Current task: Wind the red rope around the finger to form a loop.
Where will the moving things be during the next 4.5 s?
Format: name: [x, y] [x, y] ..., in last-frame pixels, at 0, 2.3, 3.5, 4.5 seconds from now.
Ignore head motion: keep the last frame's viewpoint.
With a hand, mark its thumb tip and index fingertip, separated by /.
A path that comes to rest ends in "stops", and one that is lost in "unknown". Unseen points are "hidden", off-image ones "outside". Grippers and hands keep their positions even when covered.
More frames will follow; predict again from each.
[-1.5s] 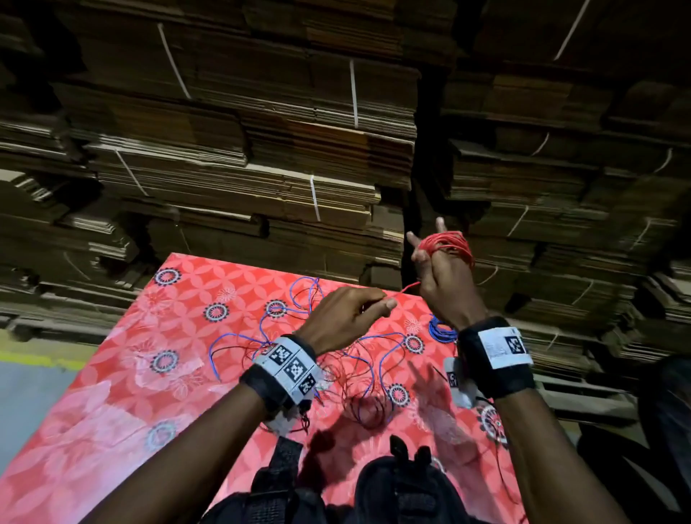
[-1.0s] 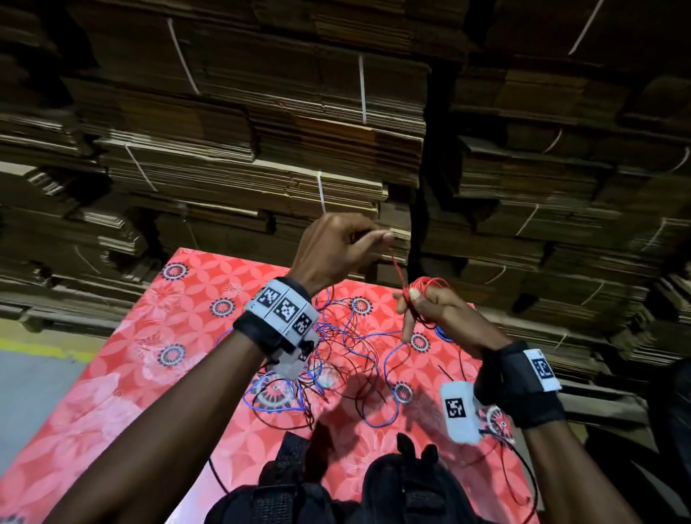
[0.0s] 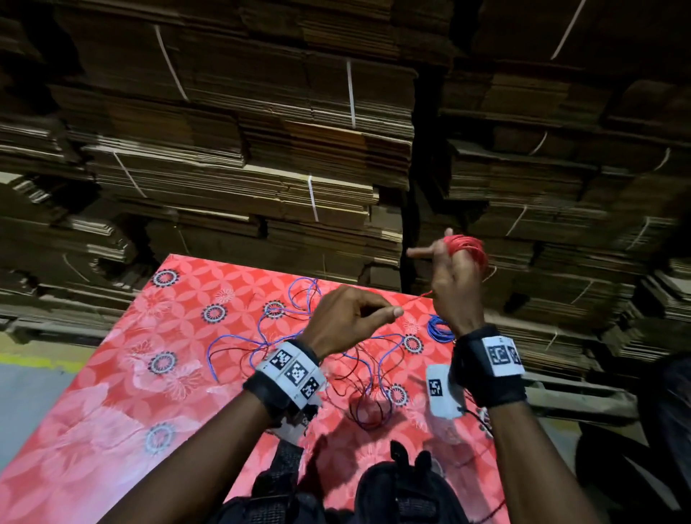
red rope: [465, 248] [483, 227] [436, 254] [432, 266]
left hand: [401, 307]/[392, 313] [255, 282]/[253, 285] [246, 301]/[264, 297] [398, 320]/[404, 333]
right hand: [444, 240]/[417, 256] [508, 188]/[499, 198] [423, 245]/[414, 262] [453, 238]/[443, 244]

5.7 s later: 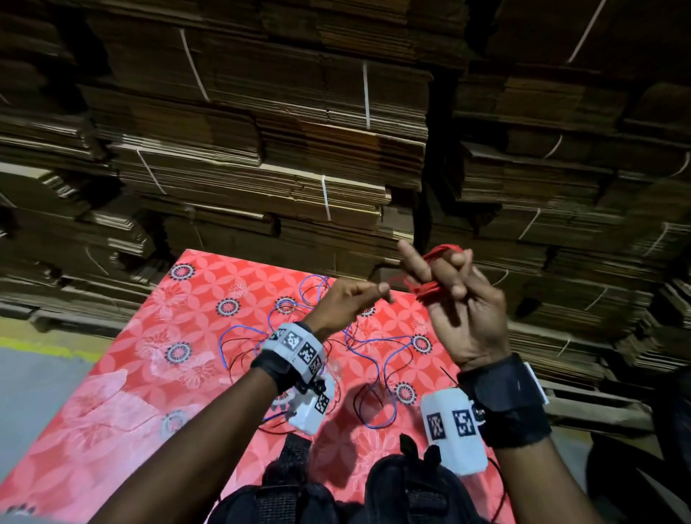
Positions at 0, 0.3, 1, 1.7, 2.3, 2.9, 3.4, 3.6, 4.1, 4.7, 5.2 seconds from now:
red rope: [435, 272] [476, 257] [422, 294] [491, 240] [469, 263] [423, 300] [463, 261] [474, 252] [419, 304] [401, 310] [403, 317]
left hand: [383, 285]/[388, 303] [412, 315]/[410, 332] [394, 260]/[389, 264] [389, 310]/[393, 322] [364, 286]/[365, 295] [369, 253]/[367, 255] [424, 331]/[424, 333] [406, 317]/[392, 326] [395, 285]/[384, 287] [393, 289]/[417, 300] [396, 313]/[409, 320]
right hand: [456, 255]/[449, 261] [475, 239]/[461, 244] [394, 296]/[384, 323] [528, 215]/[528, 221] [436, 269]/[441, 286] [416, 303]/[407, 317] [504, 236]/[499, 236] [453, 243]/[434, 268] [401, 296]/[392, 326] [412, 306]/[410, 326] [407, 318]/[404, 337]

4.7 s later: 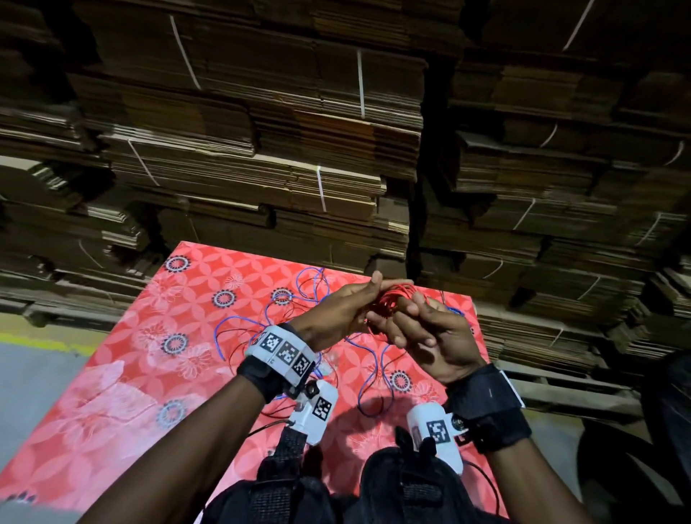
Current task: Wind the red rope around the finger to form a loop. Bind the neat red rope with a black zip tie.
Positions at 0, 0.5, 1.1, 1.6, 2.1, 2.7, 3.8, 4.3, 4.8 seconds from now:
red rope: [395, 296] [397, 303] [370, 322] [360, 327] [367, 351] [425, 389] [428, 387] [376, 361] [360, 347]
black zip tie: [499, 458] [499, 458] [499, 458] [499, 458] [499, 458] [506, 433] [496, 413] [441, 363] [397, 332]
left hand: [387, 276]/[411, 287] [390, 300]/[403, 307] [367, 299]/[378, 311] [359, 307]/[360, 320] [365, 333]/[362, 345] [430, 375]/[422, 382] [430, 367]/[420, 379] [370, 342]/[368, 357] [354, 327]/[353, 342]
right hand: [406, 292]/[404, 312] [400, 304]/[398, 323] [387, 303]/[376, 301] [372, 311]/[362, 313] [383, 351]/[376, 362] [490, 431]/[482, 436] [492, 409]/[486, 407] [451, 365]/[455, 360] [415, 331]/[418, 326]

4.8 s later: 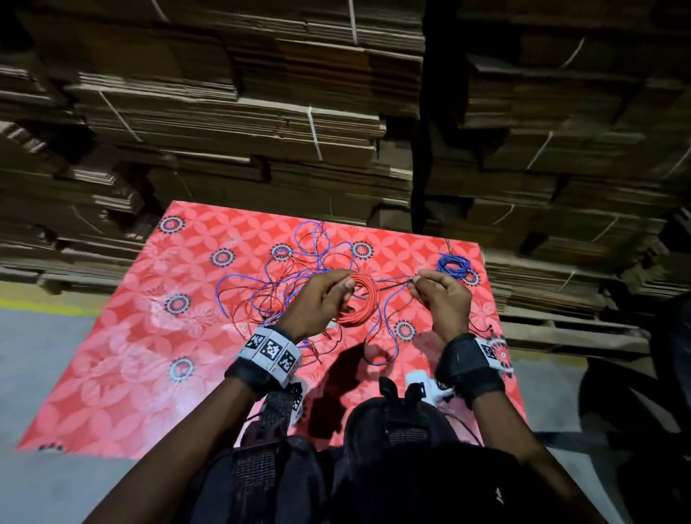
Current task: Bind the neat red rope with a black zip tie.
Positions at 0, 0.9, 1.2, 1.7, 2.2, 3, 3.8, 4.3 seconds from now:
red rope: [358, 299] [365, 291] [371, 293] [375, 306] [373, 310] [365, 304] stops
black zip tie: [397, 283] [382, 258] [381, 253] [389, 254] [385, 251] [397, 256] [407, 269] [388, 273]
left hand: [351, 280]/[350, 295] [359, 276]/[369, 280] [359, 276]/[367, 286] [369, 276]/[375, 271] [377, 261]/[386, 261] [358, 261]/[362, 256] [379, 276]/[375, 273] [376, 270]/[371, 267]
right hand: [417, 282]/[420, 276] [368, 299]/[368, 270] [362, 287]/[371, 265] [375, 277]/[378, 269] [374, 279]/[373, 269] [390, 255]/[396, 256] [421, 242]/[423, 229] [396, 261]/[394, 249]

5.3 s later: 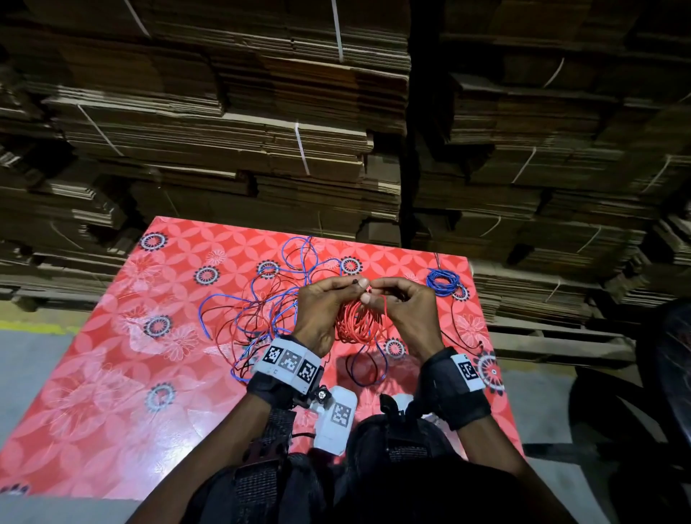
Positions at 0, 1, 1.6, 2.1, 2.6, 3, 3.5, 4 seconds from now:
red rope: [361, 322] [369, 323] [363, 313] [365, 318] [369, 317] [381, 317] [365, 301] [373, 298]
left hand: [363, 285]/[361, 282] [377, 295]/[373, 288] [367, 284]/[364, 277] [367, 287]/[368, 280] [371, 284]/[369, 277] [378, 297]/[374, 287] [366, 283]/[360, 273] [368, 278]/[363, 266]
right hand: [364, 300]/[371, 287] [374, 294]/[380, 291] [380, 289]/[375, 282] [369, 291]/[380, 280] [373, 288]/[375, 296] [381, 282]/[381, 293] [381, 276]/[368, 275] [386, 274]/[376, 272]

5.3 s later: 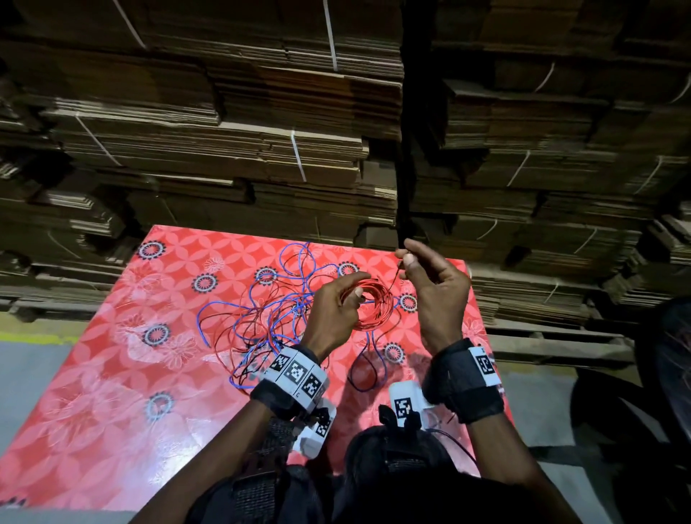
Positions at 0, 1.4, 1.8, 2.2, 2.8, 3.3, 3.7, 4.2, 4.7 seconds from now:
black zip tie: [396, 274] [369, 277] stops
left hand: [360, 288]/[368, 274] [360, 270]/[365, 254] stops
right hand: [407, 259]/[412, 239] [379, 283]/[378, 268] [376, 283]/[377, 266] [378, 281]/[377, 268] [379, 279]/[377, 266] [377, 280]/[376, 268] [378, 279]/[375, 266] [378, 276]/[376, 265] [375, 272]/[372, 270]

